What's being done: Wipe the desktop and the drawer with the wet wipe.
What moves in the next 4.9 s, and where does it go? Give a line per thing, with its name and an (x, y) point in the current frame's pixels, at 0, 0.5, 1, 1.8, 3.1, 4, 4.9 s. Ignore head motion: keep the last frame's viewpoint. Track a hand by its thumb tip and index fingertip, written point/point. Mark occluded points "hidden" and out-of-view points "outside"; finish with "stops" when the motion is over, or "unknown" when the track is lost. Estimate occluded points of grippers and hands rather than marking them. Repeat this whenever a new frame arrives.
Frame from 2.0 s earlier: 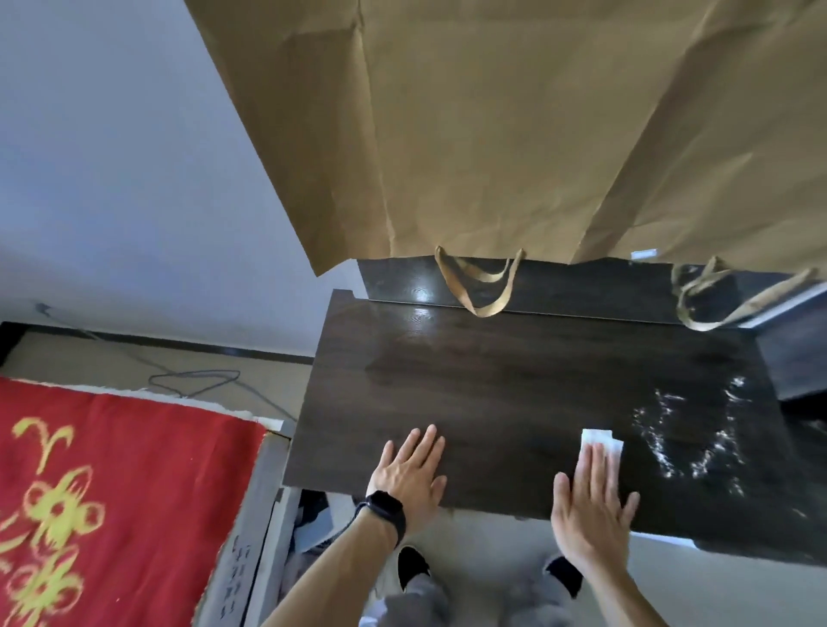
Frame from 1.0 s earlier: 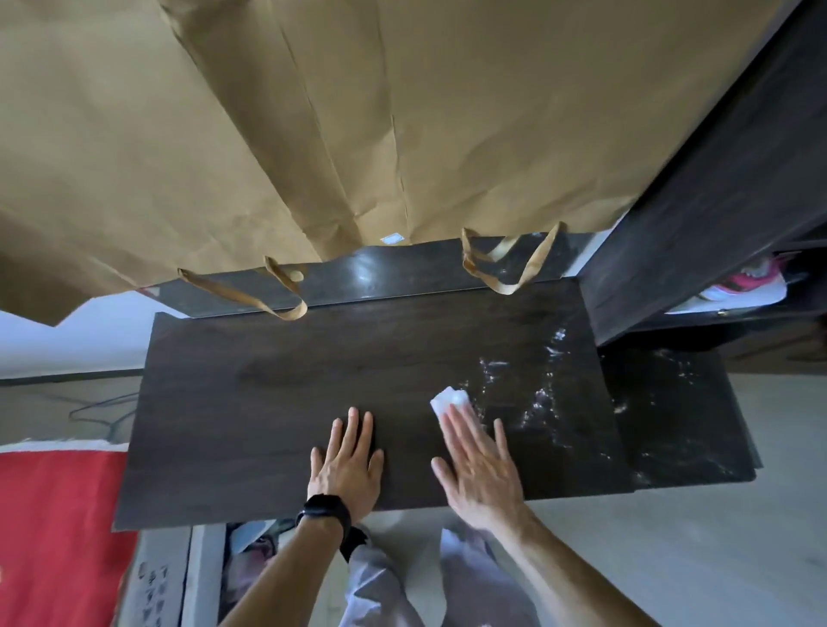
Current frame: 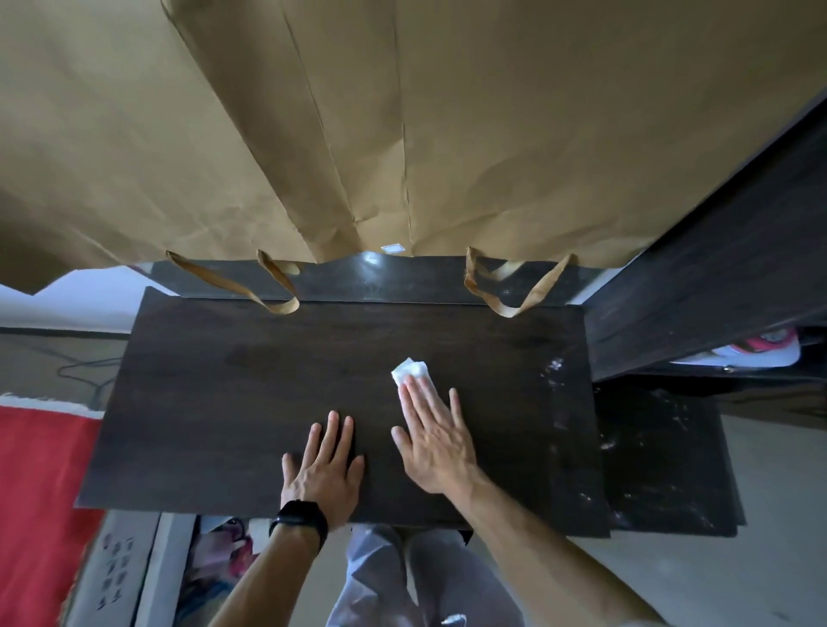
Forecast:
white wet wipe: (411, 372) (496, 379) (586, 435) (618, 500) (600, 451) (607, 460) (593, 409)
left hand: (359, 448)/(346, 412) (405, 413)/(400, 375) (404, 403)/(406, 365) (437, 449)/(418, 407) (452, 462)/(423, 417) (454, 472)/(429, 431) (588, 459)/(575, 419)
right hand: (399, 425)/(409, 381) (459, 418)/(492, 389) (529, 431)/(576, 439) (553, 517)/(604, 505) (566, 496)/(598, 466) (583, 468)/(602, 456) (602, 421)/(572, 406)

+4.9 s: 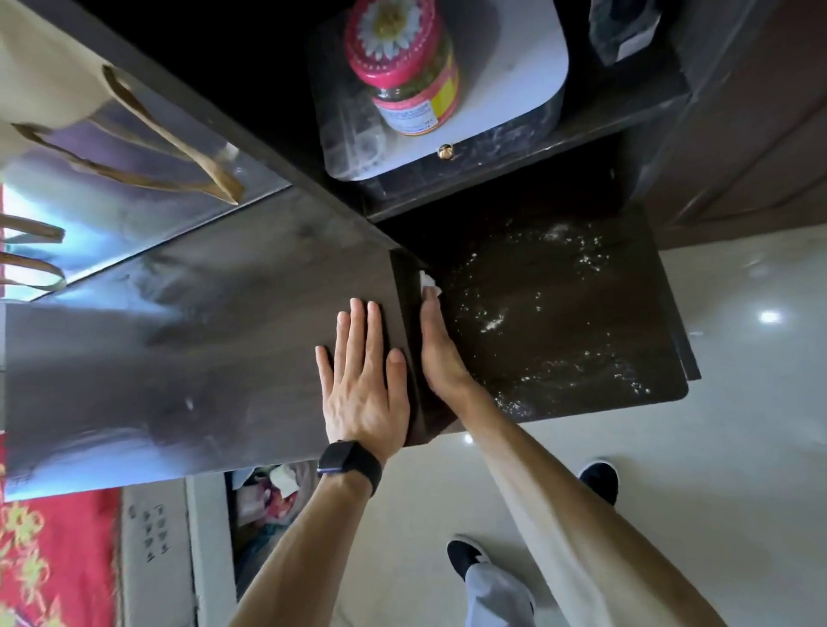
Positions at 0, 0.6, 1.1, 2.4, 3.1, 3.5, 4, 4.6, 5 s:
white wet wipe: (428, 283) (446, 345) (450, 351) (438, 302) (498, 265) (498, 231) (518, 245) (432, 215) (507, 240)
left hand: (387, 352)/(365, 306) (382, 347)/(361, 300) (381, 352)/(361, 308) (382, 351)/(363, 305) (380, 351)/(361, 307) (380, 349)/(360, 305) (382, 346)/(362, 302) (400, 315)/(361, 264) (400, 317)/(363, 267)
right hand: (418, 296)/(420, 287) (460, 402)/(451, 360) (462, 408)/(456, 360) (451, 350)/(447, 309) (490, 322)/(501, 274) (487, 284)/(501, 239) (507, 297)/(523, 250) (439, 267)/(442, 219) (476, 293)/(511, 250)

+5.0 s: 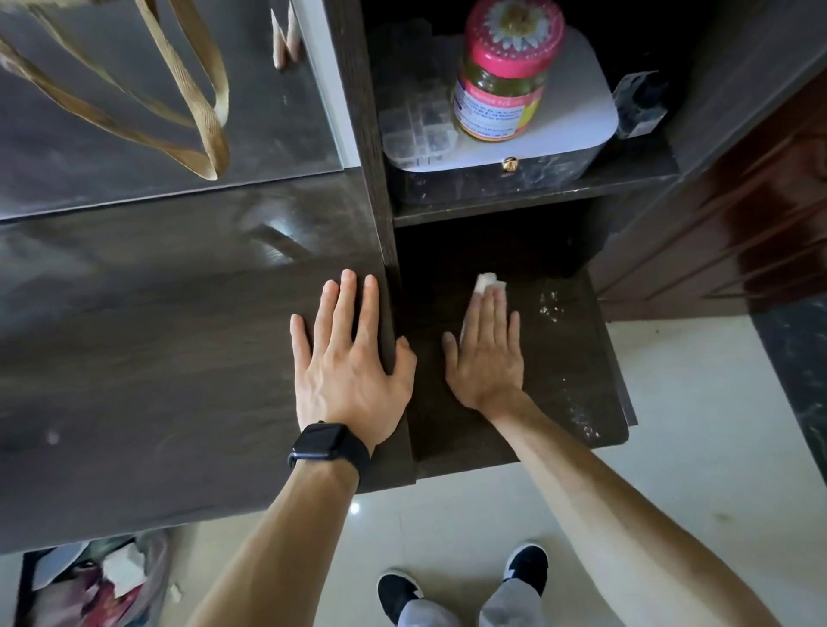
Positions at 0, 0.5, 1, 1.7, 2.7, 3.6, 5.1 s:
white wet wipe: (488, 283) (568, 296) (556, 290) (555, 387) (599, 406) (625, 336) (539, 424)
right hand: (454, 331)/(488, 294) (511, 321)/(559, 306) (511, 321)/(554, 301) (494, 421)/(549, 399) (553, 441)/(593, 416) (576, 370)/(621, 350) (566, 452)/(534, 424)

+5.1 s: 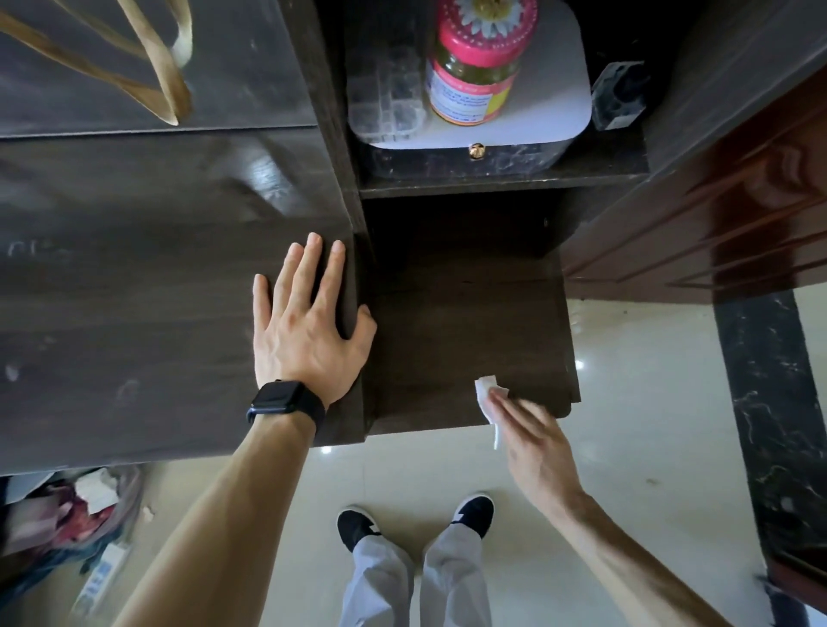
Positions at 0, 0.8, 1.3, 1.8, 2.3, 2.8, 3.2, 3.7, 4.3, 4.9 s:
white wet wipe: (490, 394) (408, 430) (402, 327) (402, 451) (347, 431) (406, 449) (476, 439) (382, 374) (519, 468) outside
left hand: (360, 306)/(329, 242) (357, 309)/(326, 244) (357, 306)/(328, 243) (356, 306)/(325, 244) (359, 308)/(331, 244) (357, 315)/(329, 252) (357, 310)/(330, 245) (361, 312)/(334, 248) (358, 305)/(330, 243) outside
right hand: (511, 421)/(485, 394) (429, 433)/(407, 429) (416, 345)/(411, 325) (412, 447)/(407, 446) (351, 431)/(367, 442) (415, 448)/(415, 453) (486, 445)/(485, 448) (388, 386)/(394, 381) (527, 463)/(523, 481) outside

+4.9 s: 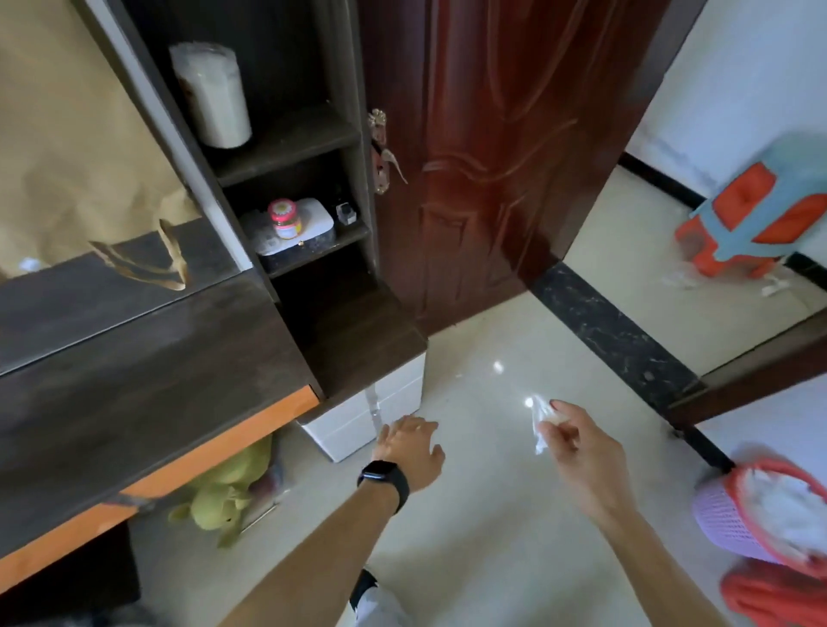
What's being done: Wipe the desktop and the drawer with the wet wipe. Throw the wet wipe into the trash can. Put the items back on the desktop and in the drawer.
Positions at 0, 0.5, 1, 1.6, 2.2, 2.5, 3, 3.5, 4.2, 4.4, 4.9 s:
white wet wipe: (541, 420) outside outside outside hidden hidden hidden hidden hidden hidden hidden
left hand: (438, 443)/(434, 420) outside outside outside outside outside outside (819, 443)/(747, 393) (356, 350)/(321, 333) (311, 309)/(286, 303) (279, 244)/(292, 266)
right hand: (543, 427)/(549, 411) outside outside outside outside outside outside outside (486, 252)/(461, 239) (420, 253)/(397, 241) (310, 239)/(316, 216)

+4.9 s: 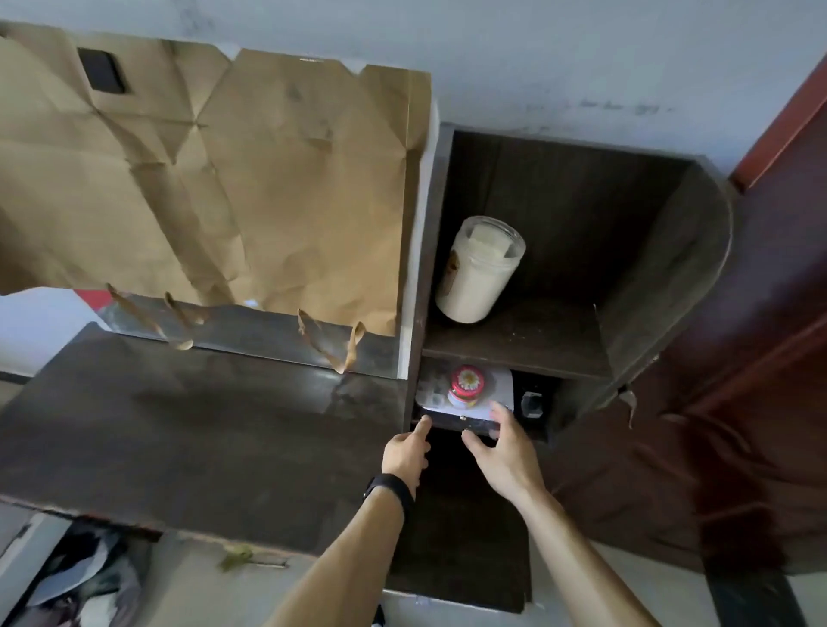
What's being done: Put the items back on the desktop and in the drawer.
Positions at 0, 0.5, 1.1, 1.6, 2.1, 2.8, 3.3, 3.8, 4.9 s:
small jar with pink daisy lid: (467, 387) (473, 387) (495, 565) (482, 553) (465, 541) stops
clear plastic compartment case: (433, 387) (437, 390) (455, 500) stops
white-lidded storage box with gold knob: (467, 394) (467, 394) (467, 394) (467, 394) (467, 394) (467, 394) (466, 389) (479, 445) (248, 389)
left hand: (431, 415)/(430, 437) (431, 391)/(435, 411) (427, 490)/(433, 493) (438, 485)/(435, 483) (437, 482)/(432, 477) (435, 442)/(406, 397) (442, 386)/(415, 331) (445, 440)/(412, 422) (204, 380)/(209, 379)
right hand: (464, 432)/(488, 403) (449, 390)/(481, 373) (471, 579)/(497, 556) (466, 562)/(488, 537) (454, 554)/(469, 524) (508, 444)/(519, 434) (497, 408)/(504, 413) (520, 482)/(526, 460) (298, 460)/(319, 420)

